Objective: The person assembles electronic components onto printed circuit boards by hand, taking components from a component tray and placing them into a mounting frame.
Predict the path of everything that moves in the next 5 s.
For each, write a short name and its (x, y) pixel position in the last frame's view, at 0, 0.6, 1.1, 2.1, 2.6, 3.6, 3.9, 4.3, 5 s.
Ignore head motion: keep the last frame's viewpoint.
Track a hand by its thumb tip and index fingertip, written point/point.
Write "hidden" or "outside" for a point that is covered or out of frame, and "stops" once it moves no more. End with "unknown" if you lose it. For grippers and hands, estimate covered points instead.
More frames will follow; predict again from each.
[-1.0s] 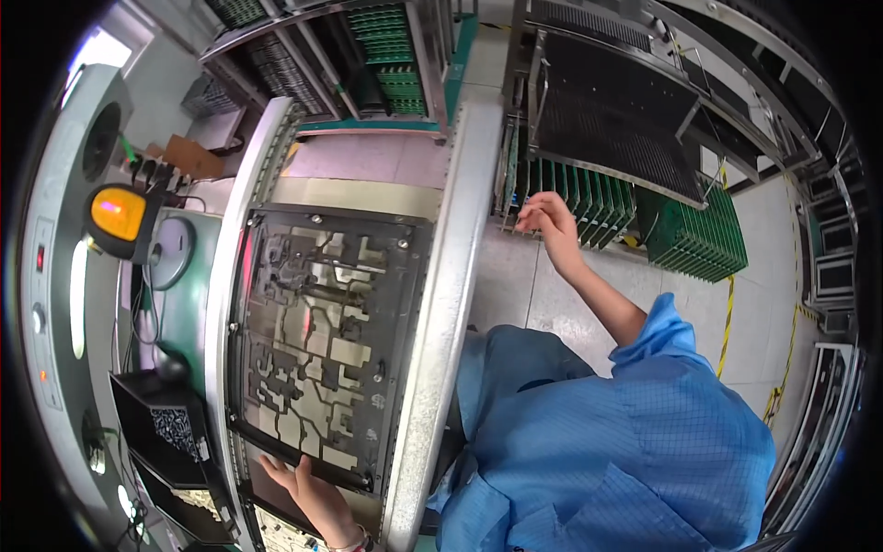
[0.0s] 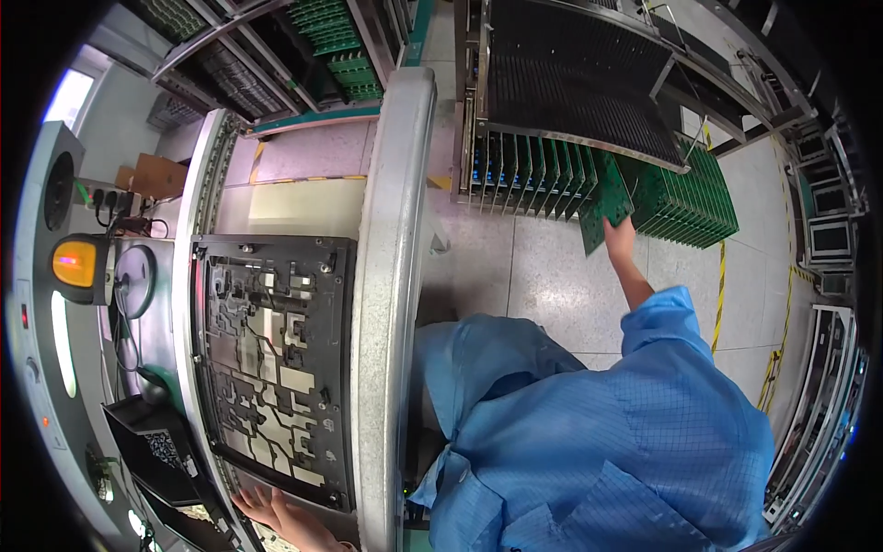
cream and green printed circuit board: (604, 201) (639, 277) (486, 209) (180, 225) (184, 290) (262, 385) (248, 425) (258, 423) (257, 415)
left hand: (264, 493)/(231, 490) (279, 492)/(228, 494) (280, 483)/(228, 488) (278, 483)/(231, 489) (272, 482)/(228, 490) (257, 487)/(237, 474) (275, 479)/(253, 472) (276, 481)/(255, 478) (283, 478)/(266, 474)
right hand: (604, 217)/(619, 209) (692, 269)/(667, 237) (760, 333)/(801, 262) (255, 206)/(238, 209) (261, 238)/(235, 251) (242, 285)/(235, 312) (226, 286)/(213, 304) (231, 301)/(218, 319) (237, 299)/(227, 318)

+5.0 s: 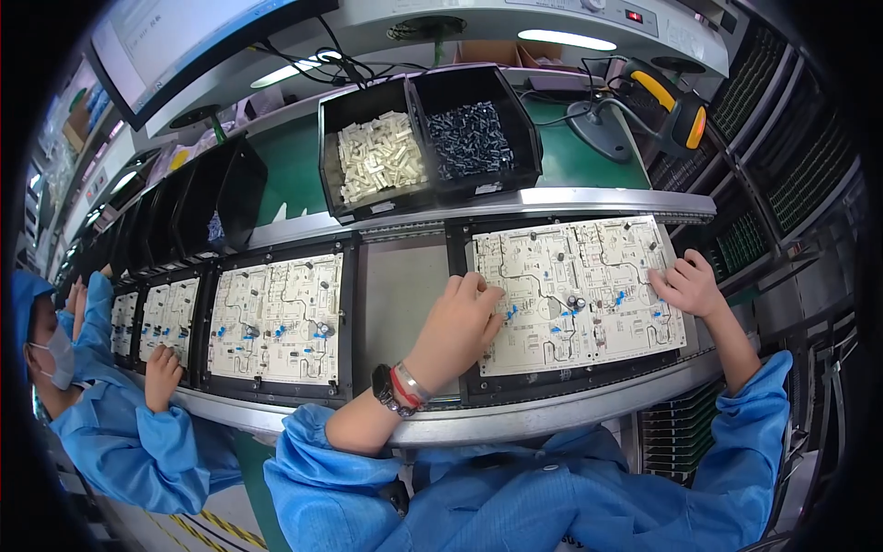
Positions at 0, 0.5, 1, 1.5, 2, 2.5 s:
cream and green printed circuit board: (577, 295) (565, 297) (554, 300) stops
left hand: (497, 318)/(499, 297) (497, 342)/(504, 303) (487, 339)/(497, 303) (468, 365)/(488, 332) (458, 388)/(484, 351) (471, 332)/(482, 311)
right hand: (664, 280)/(655, 273) (647, 284)/(633, 272) (650, 291)/(632, 278) (624, 307)/(608, 293) (585, 360)/(578, 350) (662, 356)/(651, 336)

